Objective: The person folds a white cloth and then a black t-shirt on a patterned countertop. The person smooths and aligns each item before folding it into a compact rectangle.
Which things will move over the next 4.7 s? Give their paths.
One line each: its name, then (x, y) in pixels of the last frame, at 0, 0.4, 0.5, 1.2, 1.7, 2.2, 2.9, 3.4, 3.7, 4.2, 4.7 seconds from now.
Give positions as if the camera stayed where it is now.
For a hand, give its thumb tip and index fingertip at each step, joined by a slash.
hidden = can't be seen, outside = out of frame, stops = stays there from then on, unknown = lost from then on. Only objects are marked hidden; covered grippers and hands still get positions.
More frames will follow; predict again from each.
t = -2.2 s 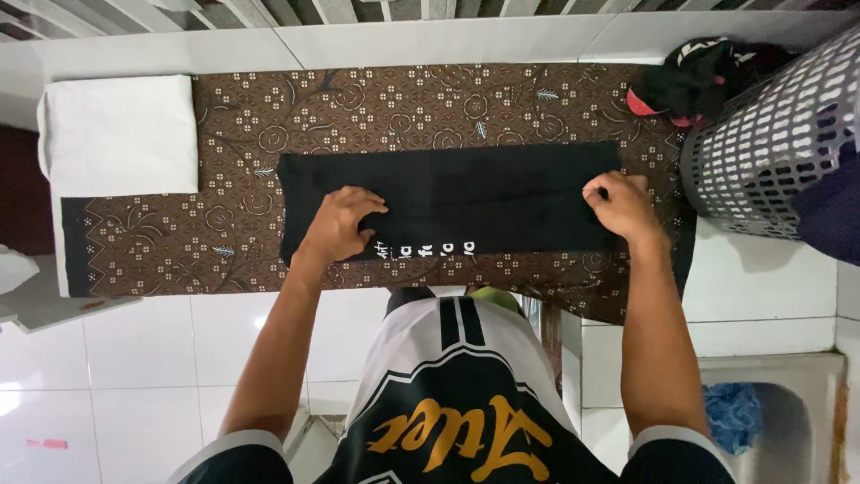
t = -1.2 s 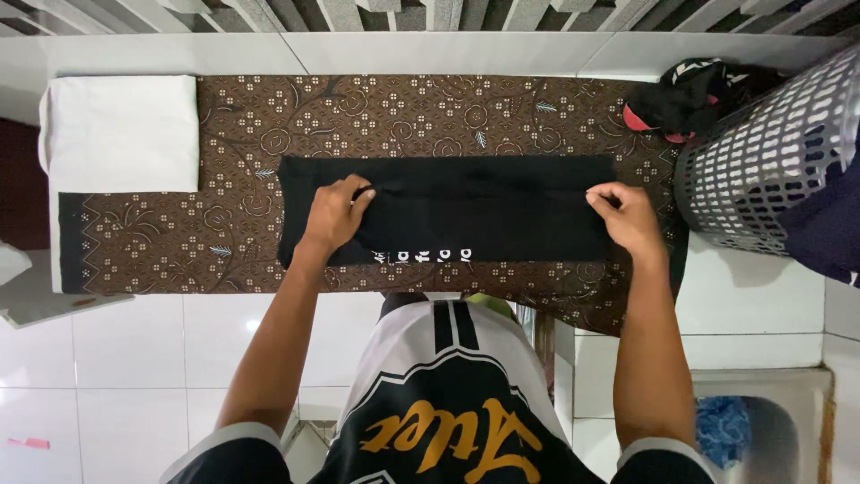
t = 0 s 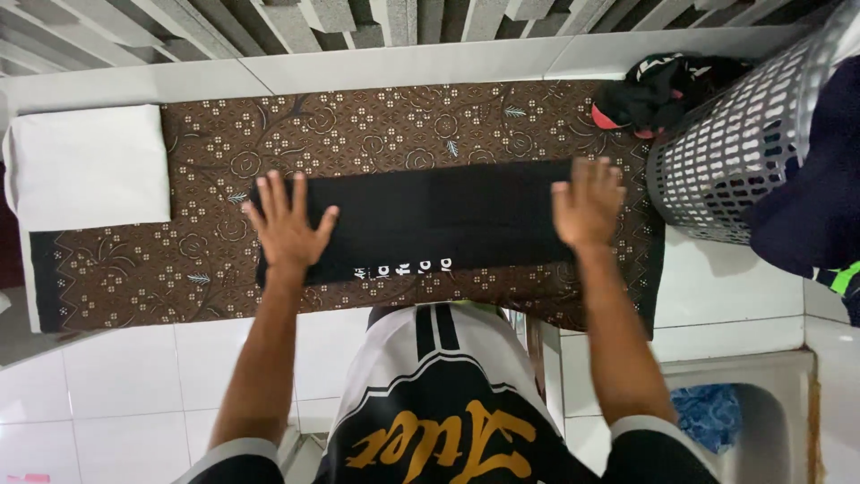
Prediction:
black t-shirt with white lettering: (419, 222) (420, 223) (417, 220) (420, 219) (425, 228) (425, 228) (438, 227) (441, 225) (444, 224) (405, 222) (399, 222)
left hand: (338, 209)/(306, 174) (392, 265)/(387, 251) (386, 261)/(383, 253) (373, 257)/(368, 261) (321, 219)/(296, 187) (396, 248)/(386, 215) (512, 267)/(525, 243) (526, 256)/(543, 237) (539, 244)/(546, 227) (406, 197)/(444, 190) (418, 200)/(428, 195)
right hand: (555, 185)/(577, 161) (543, 240)/(533, 221) (542, 240)/(531, 222) (540, 227)/(534, 221) (536, 229)/(555, 200) (565, 230)/(595, 221) (574, 232)/(588, 233) (564, 232)/(581, 228) (555, 234)/(572, 232) (489, 228)/(488, 217) (449, 225)/(450, 197)

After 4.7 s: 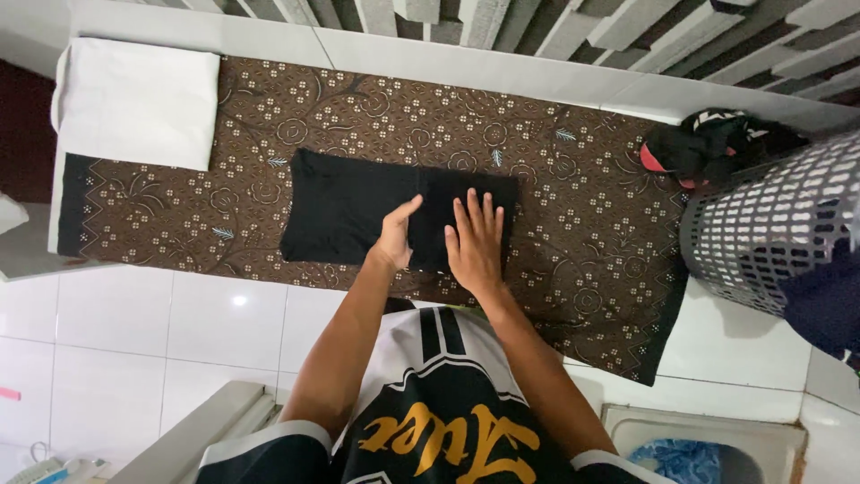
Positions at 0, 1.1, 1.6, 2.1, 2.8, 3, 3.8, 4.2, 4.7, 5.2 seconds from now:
black t-shirt with white lettering: (400, 215) (389, 210) (385, 207) (393, 222) (406, 221) (402, 225) (398, 216) stops
left hand: (423, 197)/(435, 193) (415, 270)/(407, 268) (469, 218)/(465, 206) (508, 179)/(503, 175) (522, 194)/(513, 186) (520, 192)/(511, 185) (452, 258)/(457, 219) (432, 241)/(429, 203) (445, 240)/(432, 199) (437, 223)/(414, 183)
right hand: (449, 227)/(455, 200) (436, 165)/(437, 163) (497, 270)/(506, 257) (499, 281)/(507, 284) (498, 284)/(498, 278) (496, 290)/(497, 293) (459, 243)/(465, 222) (453, 227)/(454, 198) (517, 203)/(529, 184) (522, 200)/(543, 189)

